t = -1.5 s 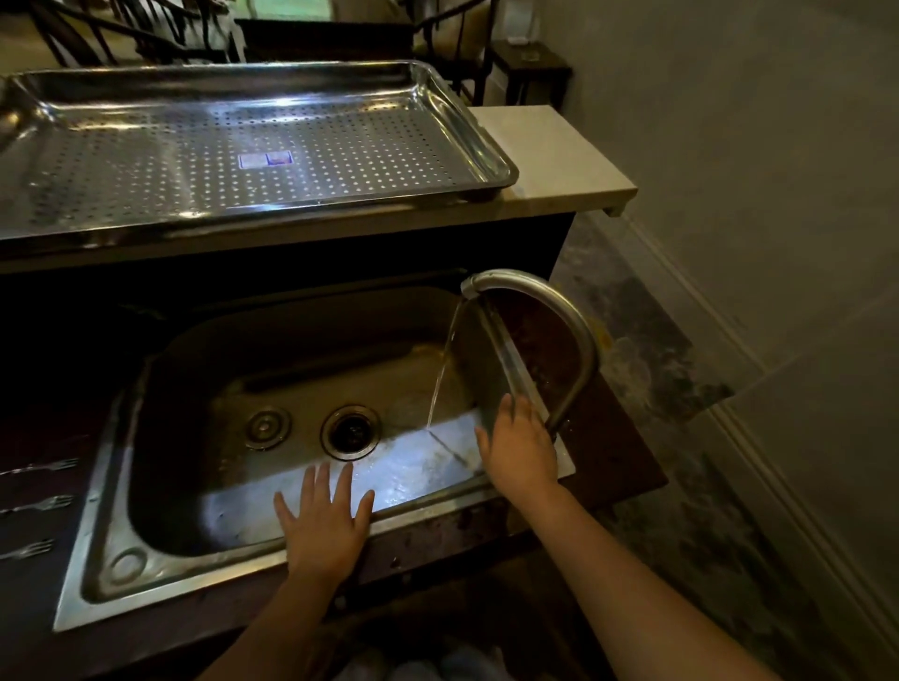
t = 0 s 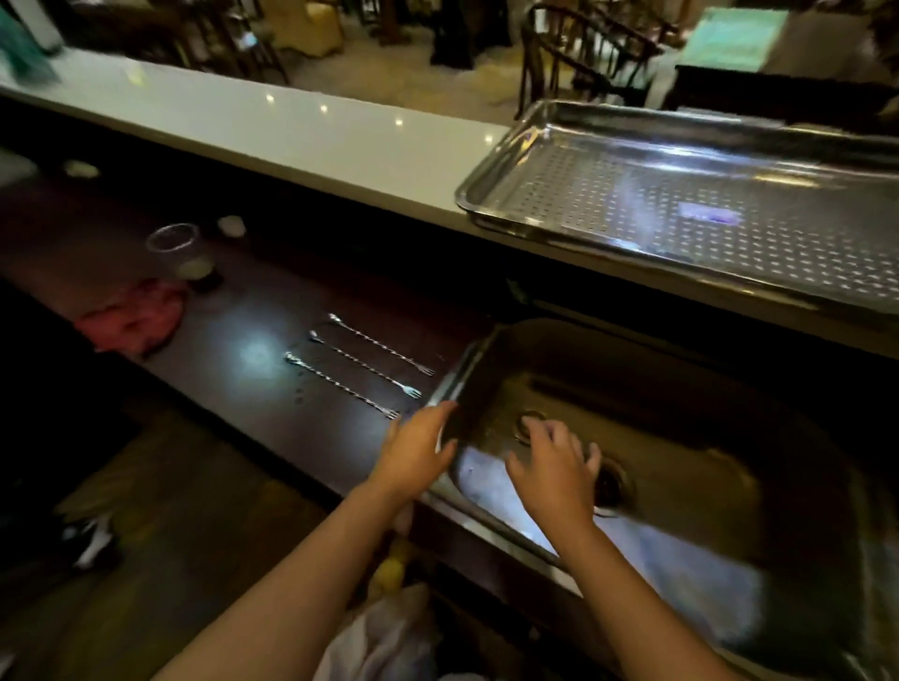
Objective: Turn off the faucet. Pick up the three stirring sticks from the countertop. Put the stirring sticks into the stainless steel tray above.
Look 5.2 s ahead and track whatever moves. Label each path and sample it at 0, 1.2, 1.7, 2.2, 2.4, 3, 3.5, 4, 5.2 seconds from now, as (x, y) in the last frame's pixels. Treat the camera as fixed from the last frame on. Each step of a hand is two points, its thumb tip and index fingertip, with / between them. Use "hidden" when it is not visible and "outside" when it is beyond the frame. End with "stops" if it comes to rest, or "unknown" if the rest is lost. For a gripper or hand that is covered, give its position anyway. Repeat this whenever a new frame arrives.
twisted metal stirring stick: (381, 345) (381, 345) (373, 398) (373, 393) (370, 389) (385, 346) (482, 222) (558, 202) (637, 197)
twisted metal stirring stick: (365, 365) (365, 365) (369, 399) (372, 393) (368, 390) (383, 346) (479, 220) (554, 200) (560, 141)
twisted metal stirring stick: (341, 386) (341, 386) (364, 397) (368, 392) (365, 388) (380, 345) (474, 217) (551, 198) (558, 147)
left hand: (454, 437)/(452, 396) (294, 361)/(339, 371) (297, 363)/(341, 374) (328, 362)/(351, 363) (337, 358)/(341, 357) (368, 315)/(377, 315) (456, 196)/(469, 190) (556, 155)/(564, 157) (566, 92)/(575, 89)
right hand: (509, 450)/(523, 414) (363, 382)/(387, 354) (370, 383)/(375, 376) (367, 382)/(365, 382) (358, 387)/(355, 383) (366, 358)/(367, 350) (449, 261)/(445, 251) (529, 222)/(527, 212) (643, 179)/(640, 184)

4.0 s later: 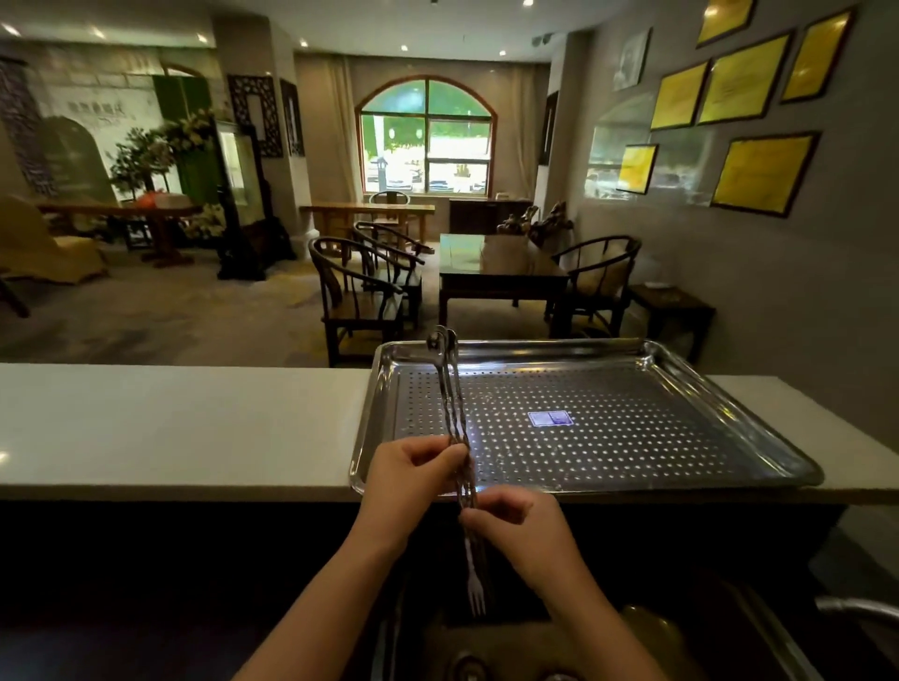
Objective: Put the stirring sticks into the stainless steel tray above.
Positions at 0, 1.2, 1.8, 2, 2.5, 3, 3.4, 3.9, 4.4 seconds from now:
twisted metal stirring stick: (464, 470) (500, 420) (489, 431) (490, 427) (493, 424) stops
twisted metal stirring stick: (461, 470) (442, 409) (452, 412) (456, 414) (502, 414) (544, 389) (548, 427) (544, 432) (547, 436)
twisted metal stirring stick: (458, 470) (441, 406) (451, 410) (456, 411) (501, 412) (493, 406) (489, 406) (489, 409) (500, 401)
left hand: (464, 446)/(479, 454) (441, 380)/(448, 377) (454, 380)/(457, 387) (460, 384)/(463, 390) (503, 387)/(507, 394) (494, 378)/(500, 379) (488, 373)/(493, 375) (488, 377)/(493, 378) (498, 369)/(505, 373)
right hand: (459, 513)/(459, 511) (504, 412)/(503, 417) (493, 430)/(497, 428) (488, 418)/(498, 426) (502, 427)/(508, 425) (548, 401)/(544, 403) (558, 421)/(552, 430) (553, 429)/(549, 434) (542, 396)/(546, 412)

